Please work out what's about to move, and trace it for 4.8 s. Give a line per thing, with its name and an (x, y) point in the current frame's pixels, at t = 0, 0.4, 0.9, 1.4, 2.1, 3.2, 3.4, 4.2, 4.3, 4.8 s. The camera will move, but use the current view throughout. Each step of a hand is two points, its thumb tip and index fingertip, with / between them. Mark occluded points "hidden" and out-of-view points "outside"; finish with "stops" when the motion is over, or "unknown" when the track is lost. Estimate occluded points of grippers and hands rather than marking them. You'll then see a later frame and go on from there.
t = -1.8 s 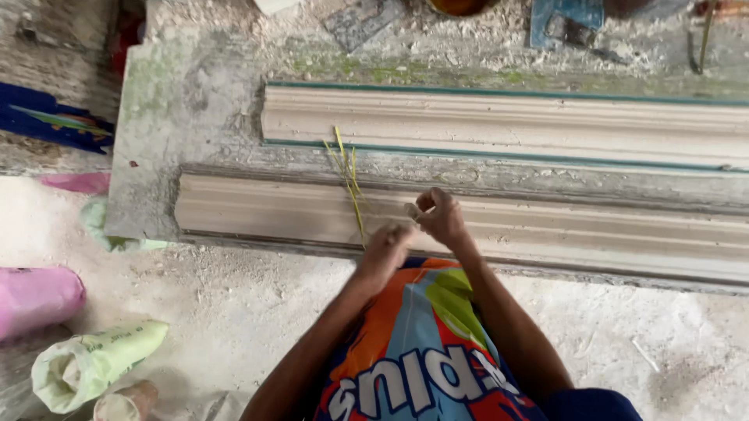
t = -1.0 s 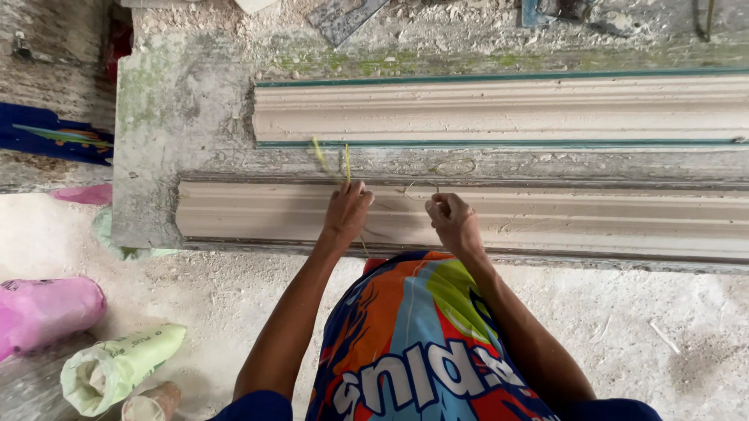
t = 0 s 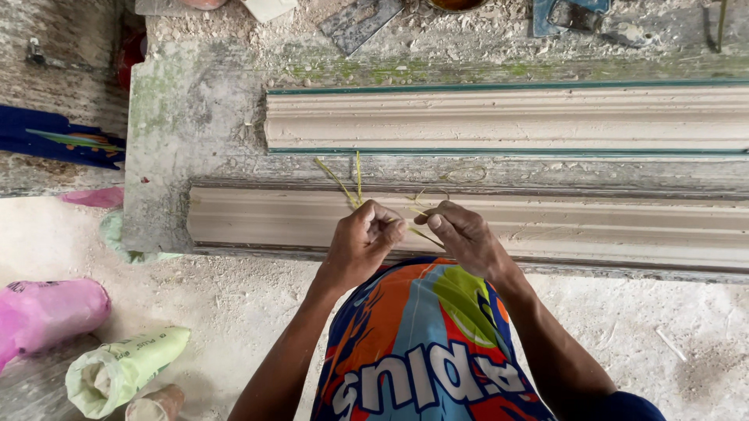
thin yellow-green strip: (419, 232) (410, 219) (414, 230) (420, 222) (424, 228) (418, 226) (412, 217) (412, 206) (427, 214) (421, 211)
left hand: (404, 233)/(399, 227) (414, 233)/(414, 215) (408, 230)/(402, 231) (417, 228)/(415, 231) (425, 241)/(421, 229) (400, 224)/(401, 224) (401, 213)/(409, 219) (394, 208)/(389, 209) (425, 235)/(423, 237) (418, 228)/(412, 232)
right hand: (434, 224)/(421, 232) (429, 233)/(420, 244) (430, 242)/(431, 240) (416, 235)/(418, 227) (431, 225)/(439, 235) (423, 243)/(437, 248) (417, 265)/(405, 241) (415, 231)/(416, 236) (424, 211)/(427, 217) (422, 213)/(431, 225)

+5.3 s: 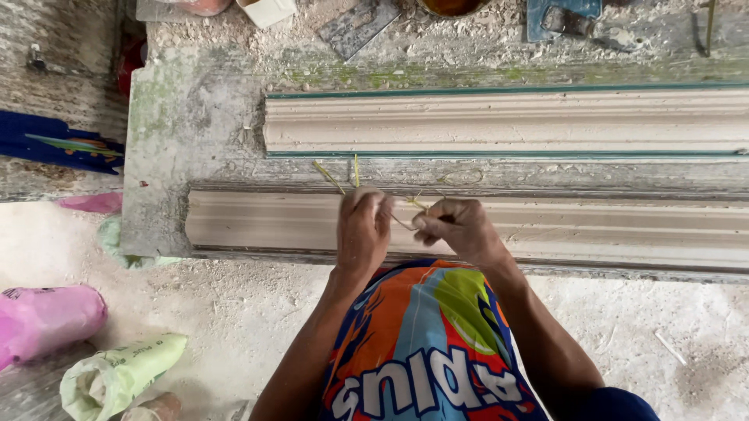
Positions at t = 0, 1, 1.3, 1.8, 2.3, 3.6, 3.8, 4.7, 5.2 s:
thin yellow-green strip: (413, 207) (475, 183) (454, 181) stops
thin yellow-green strip: (357, 173) (357, 173) (381, 184) (462, 183) (370, 168) (418, 189) (423, 194) (428, 217) (431, 222)
left hand: (394, 206)/(389, 212) (362, 196)/(354, 194) (375, 193)/(377, 194) (410, 237)/(408, 237) (411, 229)/(403, 207) (410, 225)/(412, 194) (431, 237)/(428, 200) (424, 222)/(421, 226) (425, 224)/(430, 231)
right hand: (418, 226)/(420, 233) (470, 193)/(483, 185) (426, 203)/(427, 200) (465, 199)/(450, 205) (427, 234)/(424, 239) (445, 239)/(439, 240) (440, 237)/(437, 236) (428, 247)/(426, 247) (428, 240)/(426, 240)

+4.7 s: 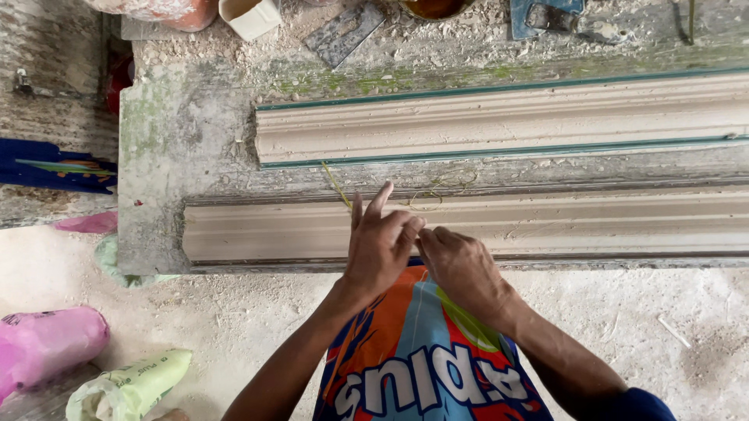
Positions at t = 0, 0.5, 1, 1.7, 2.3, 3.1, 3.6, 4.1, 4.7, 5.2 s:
thin yellow-green strip: (420, 233) (425, 231) (435, 216) (427, 227) (429, 221) (446, 218) (453, 225) (450, 230) (434, 232) (413, 230)
left hand: (421, 225)/(418, 229) (422, 228)/(427, 234) (433, 242)/(431, 221) (421, 237)/(421, 236) (413, 212)/(418, 212) (432, 222)/(427, 220) (429, 241)/(428, 249) (444, 257)/(440, 266) (433, 241)/(432, 248) (374, 220)/(374, 227)
right hand: (426, 250)/(425, 250) (425, 243)/(424, 243) (440, 222)/(441, 224) (437, 232)/(430, 231) (432, 259)/(442, 262) (446, 235)/(447, 243) (455, 225)/(455, 230) (438, 214)/(454, 226) (428, 225)/(434, 232) (433, 227)/(435, 231)

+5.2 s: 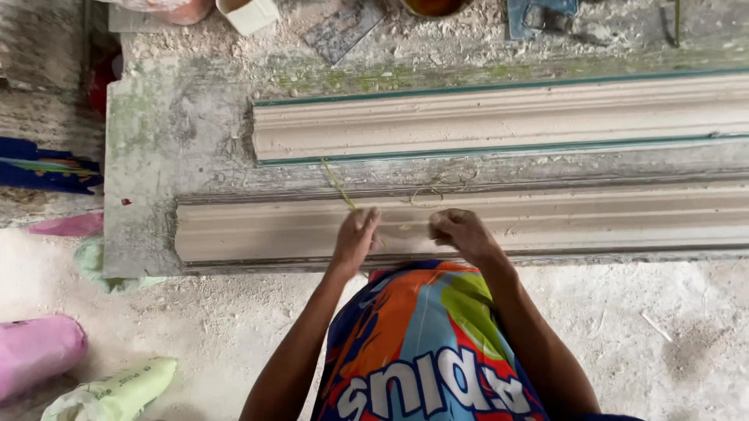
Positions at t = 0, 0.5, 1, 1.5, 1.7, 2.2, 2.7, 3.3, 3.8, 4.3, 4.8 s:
thin yellow-green strip: (417, 225) (443, 212) (449, 209) stops
thin yellow-green strip: (344, 195) (356, 191) (474, 199) (442, 228) (443, 233) (454, 231) (451, 234) (447, 238) (451, 241) (450, 246) (458, 231)
left hand: (377, 215)/(375, 223) (353, 189)/(356, 196) (407, 240)/(404, 246) (425, 240)/(418, 215) (428, 241)/(429, 224) (426, 230)/(418, 229) (434, 232)/(425, 235) (430, 237)/(412, 217) (436, 232)/(438, 222) (425, 242)/(425, 243) (410, 221)/(410, 226)
right hand: (434, 222)/(435, 226) (441, 219)/(447, 215) (475, 195)/(460, 198) (437, 249)/(435, 255) (438, 252)/(440, 263) (444, 252)/(439, 241) (434, 248)/(436, 246) (439, 239)/(436, 241) (442, 232)/(442, 237) (443, 242)/(439, 242) (430, 251)/(445, 258)

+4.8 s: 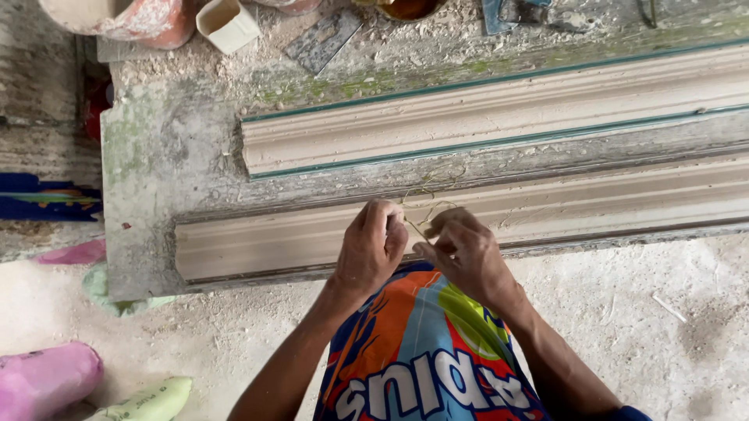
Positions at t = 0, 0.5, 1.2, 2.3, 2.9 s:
thin yellow-green strip: (415, 228) (429, 202) (434, 223) (416, 215) (439, 235)
left hand: (397, 224)/(398, 229) (435, 234)/(432, 237) (424, 250)/(430, 256) (403, 214)/(402, 213) (427, 223)/(431, 237)
right hand: (420, 251)/(436, 257) (430, 206)/(450, 196) (429, 222)/(435, 230) (419, 233)/(428, 243) (451, 234)/(456, 235)

